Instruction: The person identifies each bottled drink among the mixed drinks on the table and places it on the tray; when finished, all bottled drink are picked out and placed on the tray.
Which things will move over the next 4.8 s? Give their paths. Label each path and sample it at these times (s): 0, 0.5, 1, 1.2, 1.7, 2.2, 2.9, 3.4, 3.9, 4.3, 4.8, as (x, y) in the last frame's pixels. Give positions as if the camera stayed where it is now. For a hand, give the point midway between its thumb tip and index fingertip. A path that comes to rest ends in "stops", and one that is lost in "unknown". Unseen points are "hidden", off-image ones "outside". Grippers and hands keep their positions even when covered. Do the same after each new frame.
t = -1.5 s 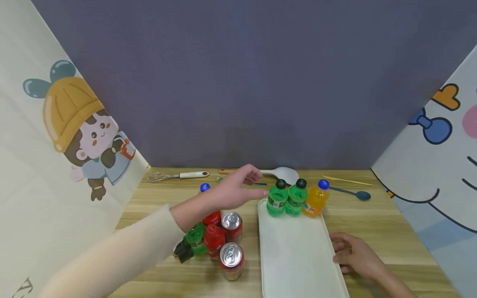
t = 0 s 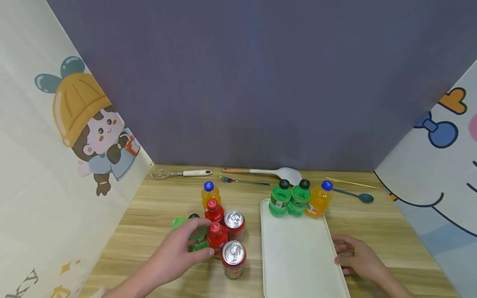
green soda bottle with black cap: (198, 233) (198, 233) (198, 233) (198, 233) (200, 227) (200, 229) (196, 227) (191, 221) (182, 206) (193, 191) (231, 183)
left hand: (215, 238) (198, 232) (192, 223) (195, 224) (197, 225) (198, 227) (194, 223) (188, 214) (178, 196) (189, 180) (230, 171)

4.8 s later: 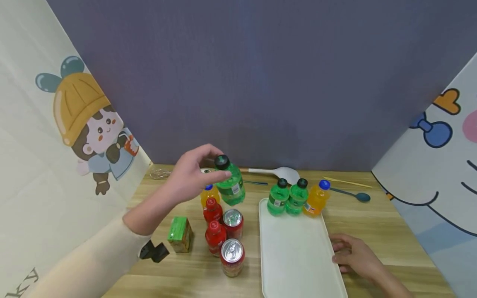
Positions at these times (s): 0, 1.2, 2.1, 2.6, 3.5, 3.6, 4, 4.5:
green soda bottle with black cap: (230, 181) (302, 202) (322, 219) stops
left hand: (229, 170) (313, 191) (335, 211) (336, 211) (336, 204) (335, 203) (318, 202) (279, 201)

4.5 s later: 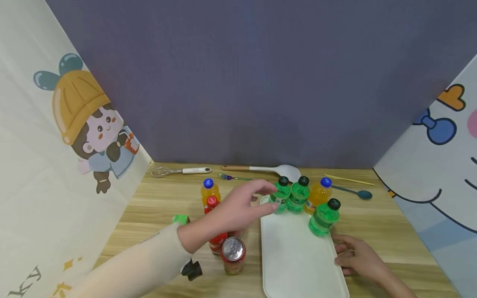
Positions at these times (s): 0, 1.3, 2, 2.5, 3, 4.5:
red cola bottle: (217, 244) (217, 244) (215, 233) (213, 234) (212, 233) (217, 201)
left hand: (280, 199) (219, 231) (220, 233) (217, 235) (215, 233) (214, 188)

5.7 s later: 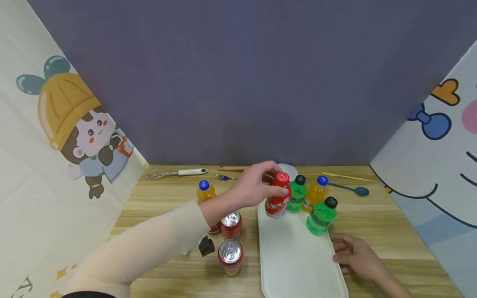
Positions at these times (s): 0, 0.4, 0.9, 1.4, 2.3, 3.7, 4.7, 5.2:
red cola bottle: (278, 195) (293, 206) (301, 213) (302, 216) stops
left hand: (288, 185) (304, 198) (311, 208) (312, 210) (315, 210) (251, 197) (214, 208) (212, 215)

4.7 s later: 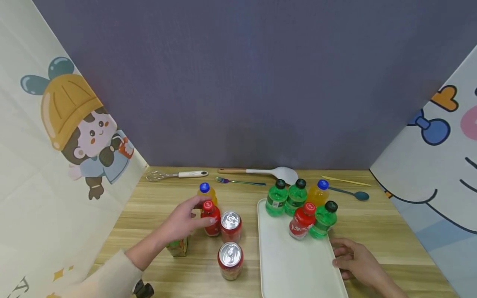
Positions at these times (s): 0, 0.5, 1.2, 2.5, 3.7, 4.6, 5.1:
red cola bottle: (211, 219) (209, 224) (208, 223) (231, 197) (277, 214) (281, 219) (281, 219)
left hand: (214, 210) (212, 217) (211, 216) (233, 190) (286, 209) (290, 214) (289, 215)

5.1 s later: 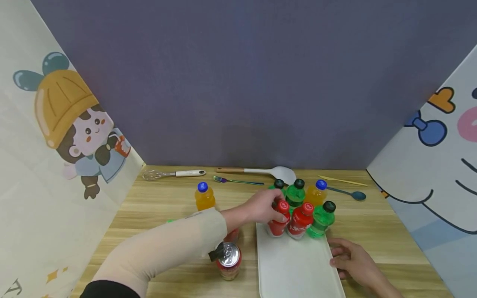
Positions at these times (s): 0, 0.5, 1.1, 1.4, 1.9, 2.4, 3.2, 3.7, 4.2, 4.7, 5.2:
orange soda bottle with blue cap: (205, 197) (205, 197) (205, 197) (205, 197) (205, 197) (204, 204) (204, 204) (203, 206) (202, 206) (201, 201) (217, 210)
left hand: (288, 215) (282, 205) (246, 184) (227, 182) (207, 186) (206, 194) (207, 193) (208, 193) (207, 191) (206, 185) (214, 179)

